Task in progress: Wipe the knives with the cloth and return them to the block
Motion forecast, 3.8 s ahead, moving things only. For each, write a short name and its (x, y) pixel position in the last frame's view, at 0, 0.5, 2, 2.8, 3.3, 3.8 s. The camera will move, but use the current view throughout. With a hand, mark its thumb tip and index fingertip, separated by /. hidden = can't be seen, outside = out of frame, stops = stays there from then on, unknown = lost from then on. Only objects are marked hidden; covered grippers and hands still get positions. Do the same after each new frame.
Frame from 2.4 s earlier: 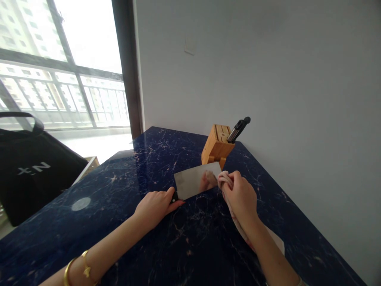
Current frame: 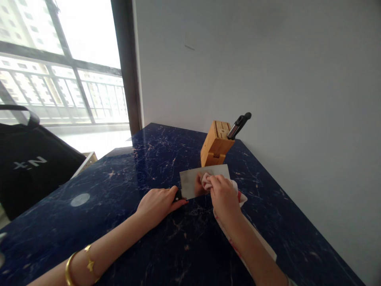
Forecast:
white and pink cloth with red pattern: (243, 213) (241, 217) (243, 213) (231, 228) (229, 226) hidden
right hand: (211, 184)/(206, 183) (205, 189)/(201, 192) (214, 181)/(210, 177) (220, 178)/(216, 172) (219, 179)/(216, 176) unknown

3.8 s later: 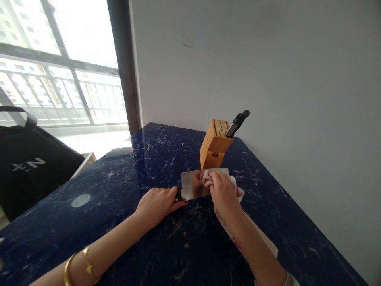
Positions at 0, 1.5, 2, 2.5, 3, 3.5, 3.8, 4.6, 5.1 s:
steel cleaver with black handle: (193, 185) (189, 183) (186, 181) (186, 183) (185, 183) (185, 182) (187, 183) stops
white and pink cloth with red pattern: hidden (242, 203) (243, 203) (243, 203) (241, 202) (235, 208) (241, 206) (237, 208) (238, 211)
left hand: (185, 201)/(173, 198) (179, 198)/(167, 195) (176, 196)/(166, 191) (177, 199)/(170, 190) (175, 197)/(168, 189) (180, 197)/(171, 194) (180, 198)/(171, 194) (178, 198)/(169, 195) (182, 200)/(172, 196)

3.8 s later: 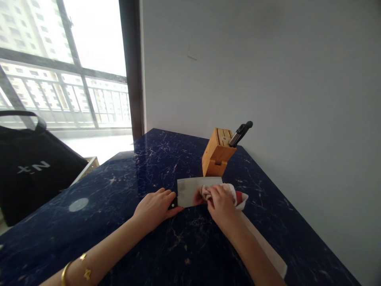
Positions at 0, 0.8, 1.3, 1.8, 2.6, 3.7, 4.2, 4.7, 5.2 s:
steel cleaver with black handle: (189, 192) (187, 191) (188, 194) (189, 190) (188, 172) (187, 187) (187, 188) (185, 188) (182, 193)
white and pink cloth with red pattern: (245, 219) (241, 222) (242, 225) (251, 225) (231, 224) (221, 223) (224, 223) (230, 226) (237, 225)
left hand: (182, 208)/(173, 203) (180, 208)/(170, 204) (183, 211)/(173, 206) (182, 205)/(171, 203) (177, 193)/(168, 190) (178, 202)/(168, 199) (177, 203)/(168, 200) (176, 204)/(168, 201) (180, 208)/(170, 204)
right hand: (210, 198)/(205, 196) (203, 199)/(197, 197) (203, 195)/(197, 195) (218, 192)/(212, 186) (227, 187)/(230, 180) (218, 187)/(214, 184) (223, 188)/(218, 183) (229, 187)/(225, 183) (196, 190)/(192, 191)

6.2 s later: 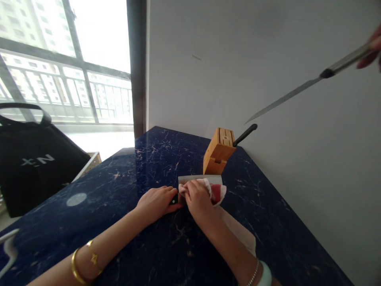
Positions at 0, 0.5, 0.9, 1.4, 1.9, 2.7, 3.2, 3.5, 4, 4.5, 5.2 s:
steel cleaver with black handle: (188, 180) (191, 189) (191, 189) (191, 190) (192, 189) (191, 188) (191, 189) (185, 190) (191, 191) (188, 194) (183, 195)
white and pink cloth with red pattern: (229, 218) (238, 216) (243, 213) (229, 228) (235, 226) (240, 232) (233, 232) (223, 200) (235, 213) (216, 228) (208, 229)
left hand: (183, 204)/(174, 198) (183, 205)/(174, 200) (184, 204)/(174, 200) (184, 204)/(174, 199) (184, 204)/(174, 199) (184, 203)/(174, 200) (183, 204)/(174, 199) (183, 206)/(173, 198) (179, 207)/(171, 206) (185, 209)/(175, 202) (183, 205)/(176, 200)
right hand: (192, 186)/(189, 187) (204, 191)/(200, 193) (213, 186)/(210, 187) (211, 180)/(208, 181) (227, 182)/(224, 180) (225, 189)/(222, 188) (214, 191)/(213, 190) (195, 182)/(191, 184) (245, 174)/(246, 171) (197, 182)/(194, 184) (190, 182)/(188, 184)

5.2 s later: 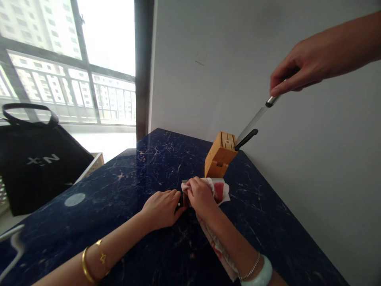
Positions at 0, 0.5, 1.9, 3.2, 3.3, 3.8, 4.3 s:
steel cleaver with black handle: (186, 198) (186, 198) (191, 185) stops
white and pink cloth with red pattern: (210, 231) (207, 230) (220, 212) (207, 232) (209, 237) (208, 236) (208, 239)
right hand: (192, 185)/(190, 186) (187, 184)/(186, 185) (189, 198)/(188, 200) (186, 194)/(185, 196) (186, 198)/(186, 200) stops

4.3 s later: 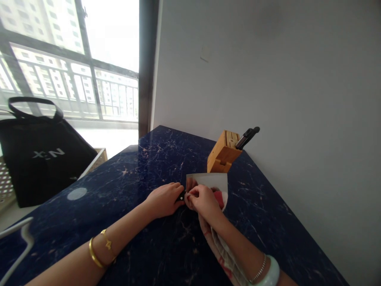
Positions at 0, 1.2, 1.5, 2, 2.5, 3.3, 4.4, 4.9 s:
steel cleaver with black handle: (194, 182) (194, 181) (195, 184) (195, 192) (191, 189) (192, 197) (195, 192) (194, 192)
white and pink cloth with red pattern: (211, 234) (211, 235) (212, 237) (222, 239) (215, 238) (210, 228) (222, 239) (231, 229)
left hand: (185, 201)/(182, 197) (184, 201)/(181, 197) (185, 203)/(182, 198) (191, 206)/(184, 202) (191, 206)/(185, 201) (193, 207)/(185, 204) (195, 216)/(184, 201) (182, 198)/(170, 197)
right hand: (191, 193)/(189, 195) (190, 193)/(188, 195) (192, 198)/(190, 200) (203, 194)/(201, 196) (195, 195)/(194, 197) (194, 182)/(192, 183) (205, 199)/(202, 200) (234, 188)/(231, 184)

